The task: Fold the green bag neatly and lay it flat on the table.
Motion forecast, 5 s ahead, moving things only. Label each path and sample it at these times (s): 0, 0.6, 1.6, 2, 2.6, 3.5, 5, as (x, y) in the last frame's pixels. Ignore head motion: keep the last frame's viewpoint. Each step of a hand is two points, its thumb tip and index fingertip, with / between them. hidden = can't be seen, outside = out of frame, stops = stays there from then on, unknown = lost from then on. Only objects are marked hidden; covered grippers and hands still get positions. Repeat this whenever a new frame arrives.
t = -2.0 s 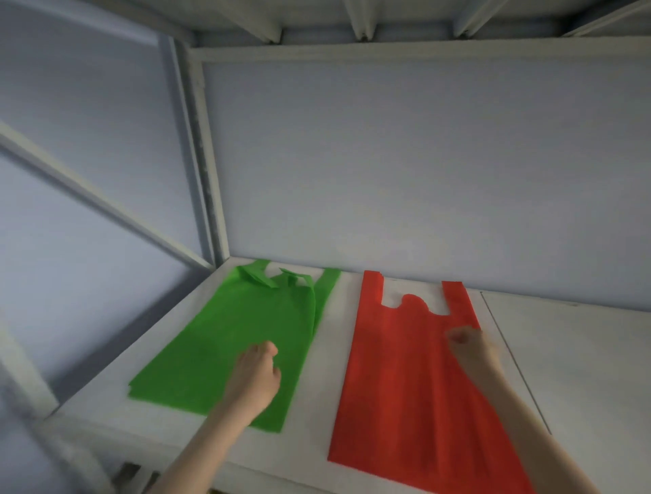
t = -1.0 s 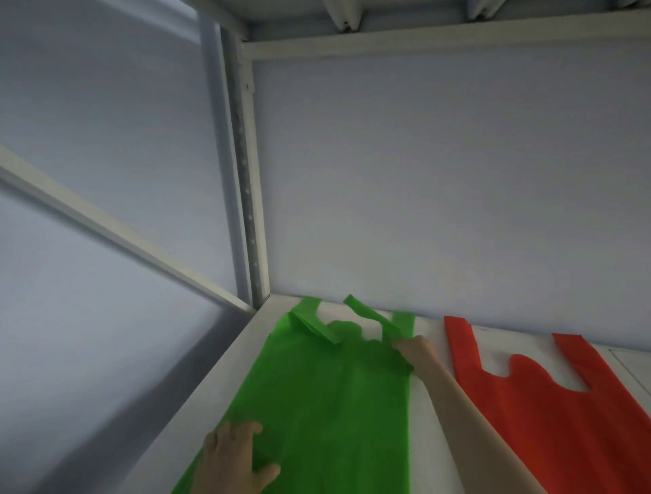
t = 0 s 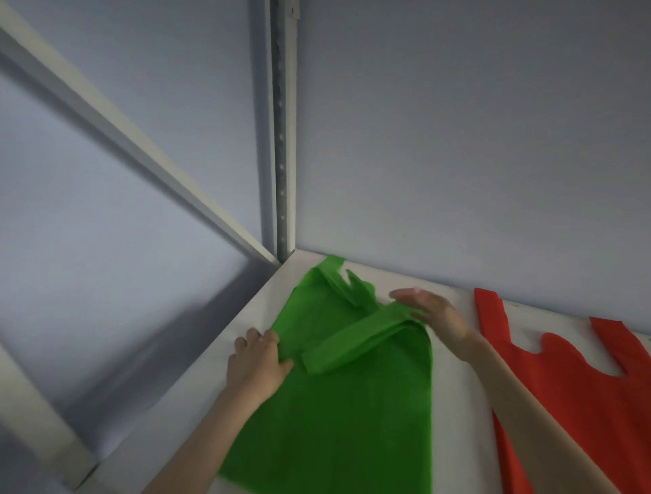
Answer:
stack of green fabric bags: (344, 392) (347, 391) (347, 380) (345, 375) (345, 375) (344, 375) (345, 391)
left hand: (292, 355)/(275, 336) (292, 355)/(275, 335) (298, 322)/(278, 304) (295, 329)/(277, 310) (292, 319)/(283, 313) (287, 309)/(279, 311) (330, 286)/(306, 292)
right hand: (397, 298)/(385, 301) (402, 310)/(390, 297) (427, 334)/(413, 305) (413, 300)/(425, 315) (411, 307)/(420, 311) (418, 299)/(423, 303) (418, 364)/(428, 371)

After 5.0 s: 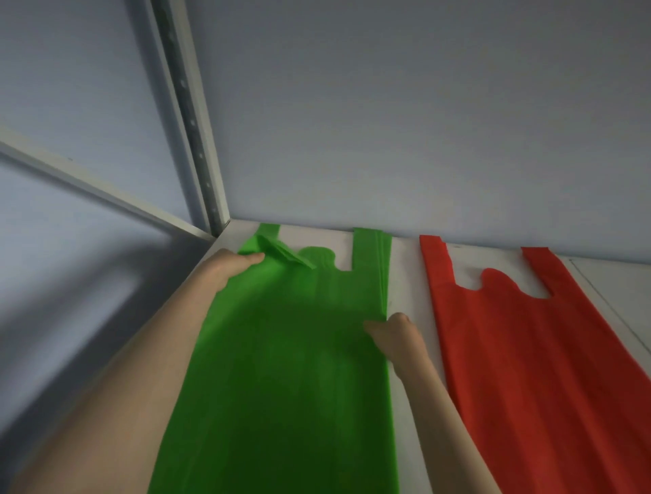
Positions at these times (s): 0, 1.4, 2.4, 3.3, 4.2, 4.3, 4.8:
stack of green fabric bags: (295, 367) (297, 348) (306, 353) (315, 345) (305, 346) (304, 347) (304, 351)
left hand: (270, 256)/(247, 266) (240, 196)/(275, 220) (267, 281)/(254, 280) (298, 237)/(305, 239) (288, 229)/(294, 221) (285, 228)/(290, 218) (288, 243)/(266, 260)
right hand: (370, 322)/(380, 325) (363, 332)/(387, 328) (374, 343)/(386, 342) (373, 342)/(385, 339) (376, 352)/(382, 354) (374, 351)/(379, 349) (376, 347)/(382, 347)

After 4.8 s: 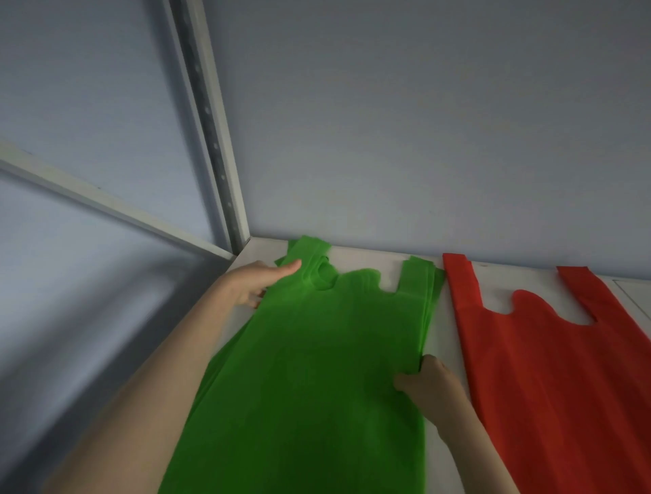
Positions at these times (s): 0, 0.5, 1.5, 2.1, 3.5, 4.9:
left hand: (305, 264)/(284, 279) (282, 297)/(269, 300) (271, 246)/(236, 252) (298, 278)/(273, 273) (273, 290)/(288, 255) (273, 275)/(266, 288)
right hand: (397, 375)/(404, 375) (390, 365)/(403, 366) (385, 355)/(396, 351) (388, 352)/(396, 361) stops

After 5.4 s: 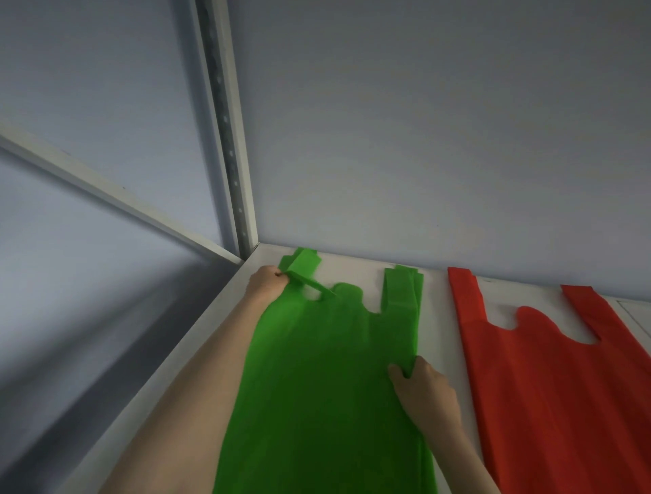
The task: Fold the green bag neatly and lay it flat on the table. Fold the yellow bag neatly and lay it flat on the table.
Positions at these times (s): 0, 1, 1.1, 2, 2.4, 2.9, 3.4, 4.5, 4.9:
stack of green fabric bags: (334, 387) (321, 392) (322, 395) (322, 439) (330, 427) (319, 461) (307, 482) hidden hidden
left hand: (286, 276)/(288, 286) (278, 295)/(274, 298) (277, 294)/(277, 295) (251, 336)/(240, 314) (276, 319)/(250, 301) (215, 403)/(200, 396) (171, 432)/(173, 425) unknown
right hand: (392, 358)/(402, 372) (396, 365)/(404, 367) (396, 368)/(402, 369) (398, 364)/(405, 360) (406, 345)/(413, 351) (402, 337)/(403, 340) (414, 344)/(417, 345) outside unknown

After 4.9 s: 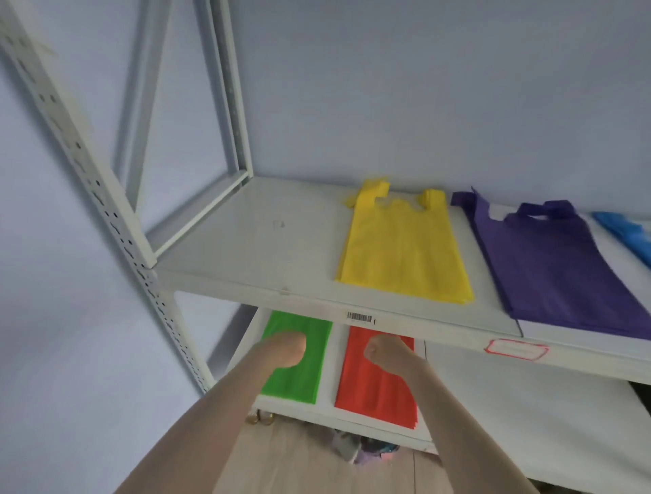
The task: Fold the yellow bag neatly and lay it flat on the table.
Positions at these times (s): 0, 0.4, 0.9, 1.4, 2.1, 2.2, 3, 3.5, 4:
left hand: (292, 346)/(289, 356) (337, 275)/(335, 283) (356, 230)/(354, 225) (349, 238)/(348, 234) (381, 185)/(365, 201) (382, 188)/(373, 200) (358, 218)/(348, 211) (349, 220)/(348, 220) (353, 228)/(342, 223)
right hand: (370, 347)/(369, 352) (419, 292)/(412, 299) (459, 226)/(462, 230) (442, 236)/(447, 234) (434, 199)/(441, 214) (434, 201)/(436, 214) (433, 202)/(435, 194) (435, 206)/(450, 202) (421, 195)/(426, 208)

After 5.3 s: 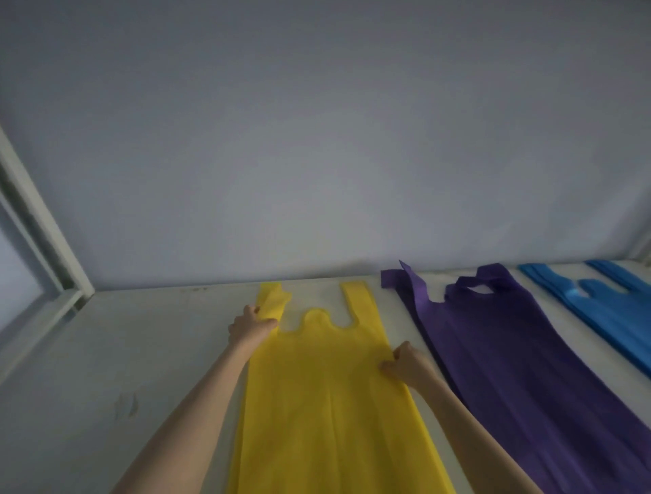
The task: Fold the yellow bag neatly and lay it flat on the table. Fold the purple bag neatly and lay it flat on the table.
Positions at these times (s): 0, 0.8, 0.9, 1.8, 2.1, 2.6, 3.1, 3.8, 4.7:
stack of yellow fabric bags: (325, 397) (326, 402) (327, 403) (326, 433) (329, 434) (330, 439) (327, 441) (322, 408) (322, 408)
left hand: (274, 320)/(256, 315) (264, 316)/(244, 301) (260, 319)/(237, 312) (253, 411)/(239, 414) (256, 422)/(235, 418) outside/(222, 482) outside (296, 432)/(273, 409) (491, 395)/(452, 370)
right hand: (384, 360)/(397, 350) (383, 360)/(395, 354) (386, 361)/(398, 356) (400, 395)/(408, 398) (391, 393)/(399, 378) (397, 380)/(411, 392) (398, 388)/(400, 388) (431, 353)/(434, 362) (504, 285)/(505, 298)

